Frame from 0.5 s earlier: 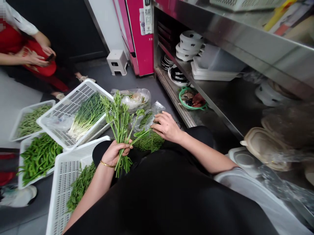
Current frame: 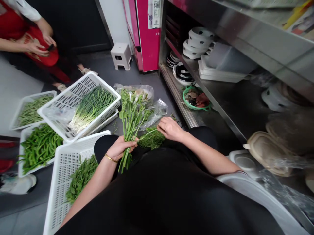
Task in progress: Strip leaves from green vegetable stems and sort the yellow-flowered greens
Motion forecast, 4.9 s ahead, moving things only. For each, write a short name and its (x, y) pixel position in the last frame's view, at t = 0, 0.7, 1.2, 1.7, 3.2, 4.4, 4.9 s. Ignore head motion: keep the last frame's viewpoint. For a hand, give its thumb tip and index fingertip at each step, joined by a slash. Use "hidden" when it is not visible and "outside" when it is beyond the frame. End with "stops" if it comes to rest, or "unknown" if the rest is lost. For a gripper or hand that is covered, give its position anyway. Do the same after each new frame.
bunch of leafy green stems: (130, 127) (134, 124) (136, 121) (142, 125) (134, 126) (129, 124) (134, 122)
handful of stripped green leaves: hidden hidden (161, 135) hidden (186, 125) (175, 127) (171, 133)
left hand: (138, 143)/(138, 140) (141, 143)/(140, 142) (147, 139)/(146, 137) (147, 144)/(147, 142) (145, 141)/(145, 140) (141, 138)/(140, 141) (147, 141)/(147, 142)
right hand: (158, 129)/(160, 131) (154, 137)/(155, 135) (159, 122)/(158, 127) (159, 130)/(160, 131) (179, 111)/(180, 119) (169, 117)/(168, 119) (167, 119)/(166, 125)

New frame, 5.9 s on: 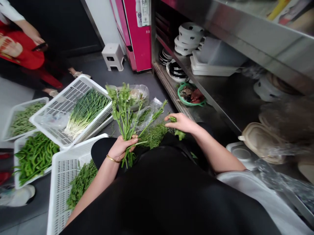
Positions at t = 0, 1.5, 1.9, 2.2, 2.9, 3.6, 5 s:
bunch of leafy green stems: (127, 123) (136, 126) (139, 124) (134, 123) (133, 128) (132, 127) (145, 124)
handful of stripped green leaves: (178, 131) hidden (178, 133) (162, 130) (180, 132) (178, 138) (158, 140)
left hand: (139, 139)/(137, 139) (145, 145)/(142, 146) (146, 142)/(149, 139) (141, 136)/(144, 135) (140, 142)/(144, 140) (139, 145)/(140, 146) (150, 144)/(150, 142)
right hand: (164, 126)/(164, 123) (149, 144)/(152, 145) (164, 123)/(168, 124) (156, 129)/(154, 126) (168, 125)/(168, 126) (161, 142)/(162, 143) (152, 132)/(149, 130)

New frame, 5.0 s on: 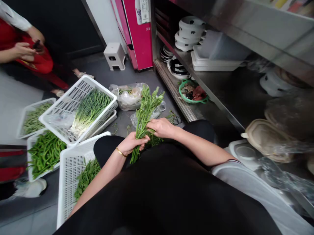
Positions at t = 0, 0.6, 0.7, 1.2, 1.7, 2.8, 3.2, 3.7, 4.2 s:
bunch of leafy green stems: (143, 121) (122, 119) (123, 119) (127, 121) (131, 121) (122, 127) (139, 128) (137, 118) (131, 123)
handful of stripped green leaves: (157, 137) (186, 124) (182, 123) (187, 122) (165, 143) hidden hidden hidden hidden
left hand: (148, 141)/(148, 139) (137, 140)/(136, 137) (137, 140)/(135, 138) (138, 142)/(136, 142) (140, 141)/(138, 141) (134, 135)/(135, 133) (137, 141)/(139, 137) (142, 132)/(149, 133) (139, 133)/(139, 134)
right hand: (150, 129)/(148, 127) (172, 118)/(168, 114) (173, 118)/(170, 115) (177, 106)/(176, 112) (152, 137)/(155, 138) (111, 137)/(111, 128) (146, 141)/(147, 141) (141, 117)/(145, 118) (149, 120)/(154, 124)

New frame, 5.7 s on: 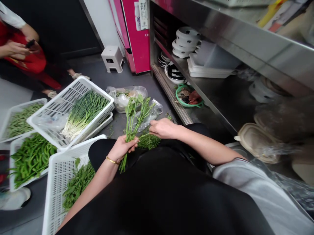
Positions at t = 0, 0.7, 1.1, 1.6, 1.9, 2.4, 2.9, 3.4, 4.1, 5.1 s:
bunch of leafy green stems: (133, 127) (137, 128) (134, 126) (134, 128) (139, 127) (139, 125) (130, 129) (125, 131) (135, 129) (133, 131)
handful of stripped green leaves: hidden (176, 115) (156, 123) (157, 128) (151, 127) (157, 122) (167, 121) (178, 119) (180, 132) (169, 142)
left hand: (140, 140)/(137, 141) (143, 142)/(142, 141) (141, 140)/(142, 137) (139, 138)/(143, 136) (143, 139)/(145, 138) (142, 137)/(145, 137) (138, 143)/(138, 145) (135, 141)/(135, 142) (142, 141)/(143, 141) (140, 144)/(140, 145)
right hand: (152, 133)/(155, 133) (170, 110)/(169, 114) (147, 126)/(148, 129) (148, 128)/(150, 131) (143, 129)/(148, 131) (148, 122)/(153, 126) (158, 124)/(155, 121) (172, 108)/(169, 114) (167, 114)/(169, 121) (153, 137)/(156, 137)

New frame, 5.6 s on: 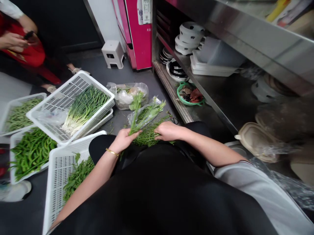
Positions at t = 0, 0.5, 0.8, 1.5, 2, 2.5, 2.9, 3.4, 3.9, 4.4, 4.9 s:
bunch of leafy green stems: (137, 122) (127, 127) (126, 130) (135, 127) (135, 129) (124, 132) (135, 130) (140, 118) (137, 123) (134, 128) (126, 132)
handful of stripped green leaves: (171, 141) (179, 138) (174, 130) (167, 132) (156, 135) (179, 127) (152, 140) (161, 119) (183, 110) (164, 128) (170, 131)
left hand: (143, 133)/(144, 132) (134, 135)/(132, 140) (133, 137)/(132, 143) (142, 137)/(142, 141) (142, 139)/(146, 142) (132, 141)/(134, 145) (140, 142)/(139, 145) (147, 127)/(152, 125) (143, 130)/(147, 128) (142, 135)/(148, 136) (137, 137)/(138, 139)
right hand: (155, 139)/(158, 136) (163, 137)/(167, 135) (169, 114)/(170, 120) (161, 115)/(160, 121) (151, 130)/(149, 130) (173, 112)/(171, 120) (147, 140)/(150, 141) (159, 98)/(158, 105) (184, 87)/(181, 97) (153, 124)/(152, 124) (155, 121)/(156, 123)

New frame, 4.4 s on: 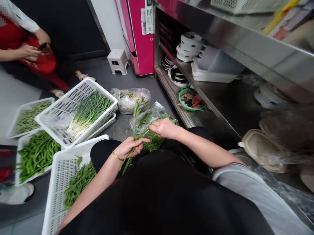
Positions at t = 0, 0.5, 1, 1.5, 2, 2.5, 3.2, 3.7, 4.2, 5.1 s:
bunch of leafy green stems: (134, 134) (127, 138) (133, 134) (137, 137) (128, 137) (129, 135) (137, 147) (137, 141) (137, 138) (133, 136)
handful of stripped green leaves: (164, 134) (170, 137) (156, 150) (159, 138) (167, 134) (159, 147) (169, 138) (173, 131) (169, 129) (169, 134)
left hand: (143, 141)/(149, 142) (137, 142)/(139, 144) (141, 146)/(142, 150) (145, 149)/(144, 154) (134, 149)/(135, 152) (138, 144)/(138, 148) (144, 142)/(145, 142) (134, 144)/(136, 147) (133, 144)/(135, 145) (132, 138)/(135, 139)
right hand: (154, 129)/(153, 129) (156, 127)/(156, 129) (144, 143)/(145, 146) (151, 136)/(149, 134) (161, 121)/(161, 122) (143, 143)/(143, 141) (156, 125)/(156, 125) (159, 134)/(158, 135) (171, 113)/(170, 117) (160, 115)/(160, 119)

